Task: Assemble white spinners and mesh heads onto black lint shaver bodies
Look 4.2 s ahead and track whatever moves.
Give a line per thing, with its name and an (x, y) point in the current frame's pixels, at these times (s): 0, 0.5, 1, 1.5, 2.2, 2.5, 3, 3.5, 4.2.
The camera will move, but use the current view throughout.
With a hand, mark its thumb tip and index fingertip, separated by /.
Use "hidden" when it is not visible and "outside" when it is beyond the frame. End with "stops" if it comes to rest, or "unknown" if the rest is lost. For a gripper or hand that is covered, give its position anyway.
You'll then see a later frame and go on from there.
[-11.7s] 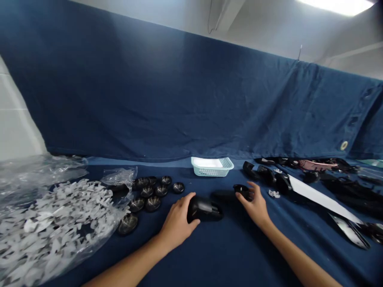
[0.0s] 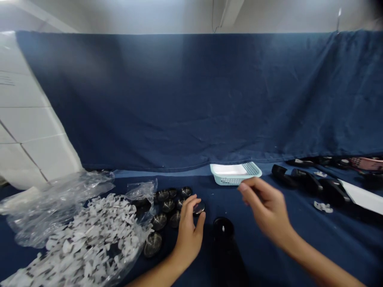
black lint shaver body: (226, 251) (229, 251) (229, 253) (231, 255) (234, 261) (234, 262) (234, 263) (233, 262) (231, 267)
round black mesh head: (199, 208) (207, 227) (205, 211) (207, 212) (208, 223) (204, 221) (204, 221) (207, 222) (206, 218)
left hand: (203, 211)/(201, 202) (203, 213)/(210, 210) (202, 210)/(205, 206) (205, 220)/(208, 201) (208, 224)/(215, 212) (202, 223)/(208, 216) (202, 220)/(207, 210) (205, 222)/(211, 216) (204, 219)/(211, 212)
right hand: (245, 194)/(241, 196) (228, 237)/(223, 217) stops

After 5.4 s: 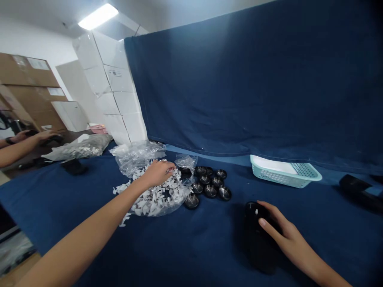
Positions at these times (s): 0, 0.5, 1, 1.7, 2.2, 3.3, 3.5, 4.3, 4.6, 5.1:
black lint shaver body: (259, 237) (261, 238) (262, 247) (262, 249) (263, 249) (261, 249) (261, 248) (264, 251) (262, 250) (262, 255)
white plastic spinner: hidden (210, 193) (250, 198) (258, 212) (258, 213) (255, 211) (255, 211) (257, 215) (256, 214) (253, 219)
left hand: (177, 172)/(176, 170) (208, 191)/(212, 186) (249, 199)/(249, 196) (255, 211)/(261, 212) (247, 208)/(262, 217) (240, 200)/(251, 210) (241, 201)/(253, 211) (255, 212)/(254, 217) (251, 208)/(252, 204) (254, 201)/(251, 196)
right hand: (261, 219)/(257, 203) (266, 217)/(265, 196) (258, 228)/(258, 200) (257, 230)/(259, 198) (257, 229)/(258, 197) (257, 230)/(258, 200) (257, 231)/(256, 205) (258, 232)/(255, 213) (258, 232)/(259, 208) (257, 237)/(253, 212)

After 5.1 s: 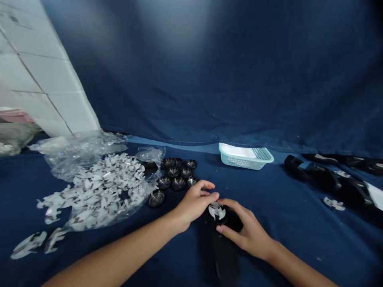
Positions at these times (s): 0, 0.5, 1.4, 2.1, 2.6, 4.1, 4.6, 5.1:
round black mesh head: (156, 198) (156, 198) (156, 198) (156, 198) (156, 198) (157, 197) (160, 191) (205, 204)
left hand: (218, 193)/(216, 188) (152, 164)/(152, 169) (129, 179)/(129, 178) (131, 171)/(132, 170) (160, 179)/(159, 179) (159, 207)/(165, 189) (168, 201)/(164, 184) (210, 221)/(207, 192)
right hand: (220, 228)/(217, 204) (220, 226)/(218, 211) (220, 226)/(223, 212) (220, 227)/(214, 206) (219, 226)/(211, 208) (220, 226)/(214, 207) (220, 225)/(212, 209) (220, 227)/(215, 201)

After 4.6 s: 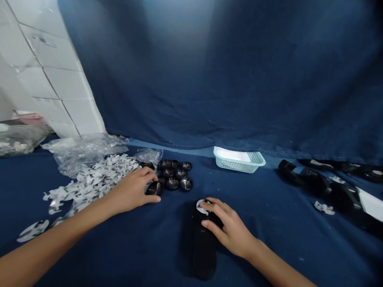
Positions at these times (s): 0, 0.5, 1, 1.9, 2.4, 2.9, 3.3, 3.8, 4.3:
black lint shaver body: (204, 240) (203, 242) (204, 238) (203, 238) (202, 240) (198, 237) (221, 233) (216, 235) (218, 233)
round black mesh head: (154, 189) (191, 200) (199, 193) (205, 208) (205, 208) (202, 204) (202, 215) stops
left hand: (160, 198)/(158, 183) (194, 214)/(193, 189) (198, 207)/(193, 198) (202, 218)/(208, 205) (203, 218)/(208, 205) (200, 209)/(205, 201) (203, 232)/(206, 198) (205, 231)/(203, 203) (205, 223)/(203, 209)
right hand: (206, 222)/(200, 207) (206, 224)/(202, 199) (205, 226)/(208, 191) (204, 226)/(211, 189) (205, 227)/(211, 191) (208, 219)/(210, 188) (213, 215)/(214, 191) (211, 216)/(207, 201) (210, 213)/(207, 200)

